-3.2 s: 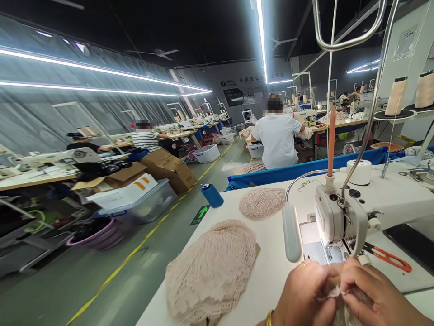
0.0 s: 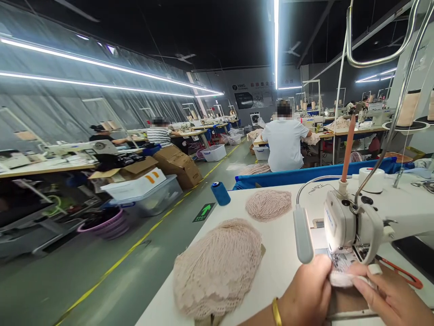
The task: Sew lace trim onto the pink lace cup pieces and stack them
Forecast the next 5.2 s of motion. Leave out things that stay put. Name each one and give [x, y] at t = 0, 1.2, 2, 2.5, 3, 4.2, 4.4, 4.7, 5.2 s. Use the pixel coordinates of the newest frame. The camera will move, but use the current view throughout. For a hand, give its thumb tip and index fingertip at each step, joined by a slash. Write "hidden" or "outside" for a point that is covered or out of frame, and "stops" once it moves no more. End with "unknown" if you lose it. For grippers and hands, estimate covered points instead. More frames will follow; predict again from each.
pink lace cup piece: [342, 273] [344, 279] [340, 275] [338, 267] [338, 266] [336, 263] [335, 261] [334, 260] [330, 253]
left hand: [324, 281]/[330, 284] [348, 302]/[337, 305] [341, 302]/[338, 304] [334, 280]/[340, 283] [344, 290]/[338, 284] [337, 286]/[338, 290] [337, 293]/[335, 297] [336, 290]/[336, 294] [331, 274]/[335, 279]
right hand: [356, 281]/[347, 282] [357, 278]/[350, 285] [358, 286]/[351, 291] [358, 282]/[343, 276] [354, 275]/[341, 271] [360, 289]/[343, 279] [368, 291]/[347, 285] [366, 290]/[346, 283] [359, 277]/[341, 267]

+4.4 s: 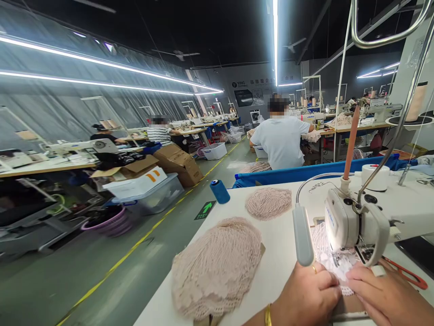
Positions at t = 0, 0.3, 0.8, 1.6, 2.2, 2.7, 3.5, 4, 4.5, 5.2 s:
pink lace cup piece: [336, 260] [335, 259] [330, 252] [327, 252] [346, 291] [346, 289] [345, 281] [340, 272] [339, 264] [325, 246]
left hand: [338, 293]/[336, 297] [337, 290]/[337, 294] [332, 274]/[336, 279] [335, 295]/[322, 277] [331, 286]/[330, 290] [344, 298]/[337, 295] [343, 306]/[337, 299] [332, 280]/[334, 280] [338, 299]/[339, 299] [327, 274]/[331, 263]
right hand: [369, 291]/[348, 285] [368, 290]/[347, 283] [361, 277]/[342, 266] [362, 277]/[342, 262] [371, 285]/[347, 282] [370, 293]/[346, 292] [370, 297]/[351, 303] [372, 284]/[345, 276] [371, 296]/[346, 293] [364, 275]/[340, 256]

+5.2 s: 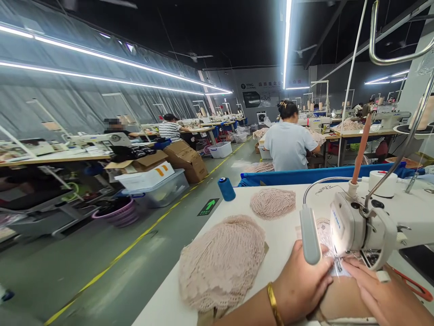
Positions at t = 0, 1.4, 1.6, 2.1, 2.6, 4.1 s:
pink lace cup piece: [328, 249] [341, 307] [344, 306] [346, 307] [347, 309] [353, 311]
left hand: [329, 277]/[334, 266] [329, 288]/[327, 296] [351, 314]/[336, 285] [329, 288]/[336, 288] [332, 283]/[337, 291] [341, 287]/[338, 299]
right hand: [367, 282]/[342, 261] [348, 308]/[340, 291] [350, 293]/[345, 299] [352, 295]/[345, 298] [354, 298]/[343, 290] unknown

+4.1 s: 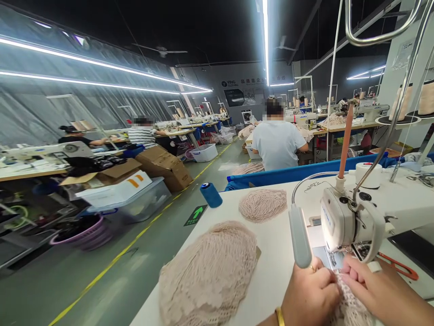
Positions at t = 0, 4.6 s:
pink lace cup piece: [349, 303] [342, 266]
left hand: [337, 282]/[334, 294] [345, 284]/[337, 285]

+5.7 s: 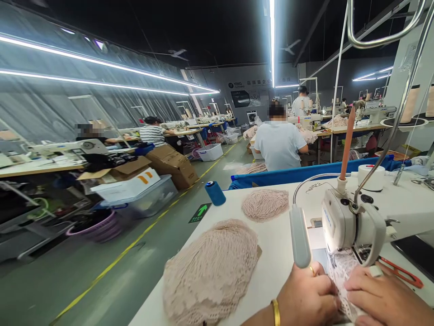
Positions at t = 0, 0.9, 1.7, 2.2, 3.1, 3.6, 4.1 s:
pink lace cup piece: [344, 283] [343, 276] [342, 271] [333, 264] [317, 256] [322, 264] [319, 261]
left hand: [344, 313]/[335, 305] [339, 297]/[332, 299] [336, 284]/[335, 286] [327, 273]/[328, 265] [329, 295]/[322, 293] [340, 304]/[331, 305] [339, 293]/[335, 295]
right hand: [353, 315]/[347, 300] [355, 300]/[349, 296] [353, 290]/[340, 281] [354, 282]/[340, 267] [358, 288]/[336, 281] [368, 292]/[346, 291] [368, 291]/[342, 283]

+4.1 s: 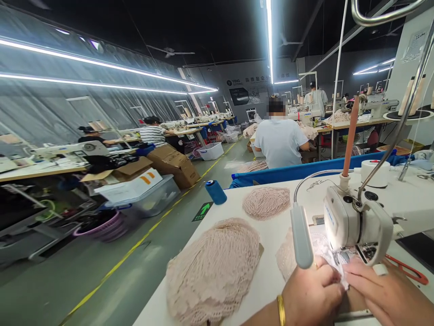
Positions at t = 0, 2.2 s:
pink lace cup piece: [321, 258] outside
right hand: [372, 287]/[344, 279] outside

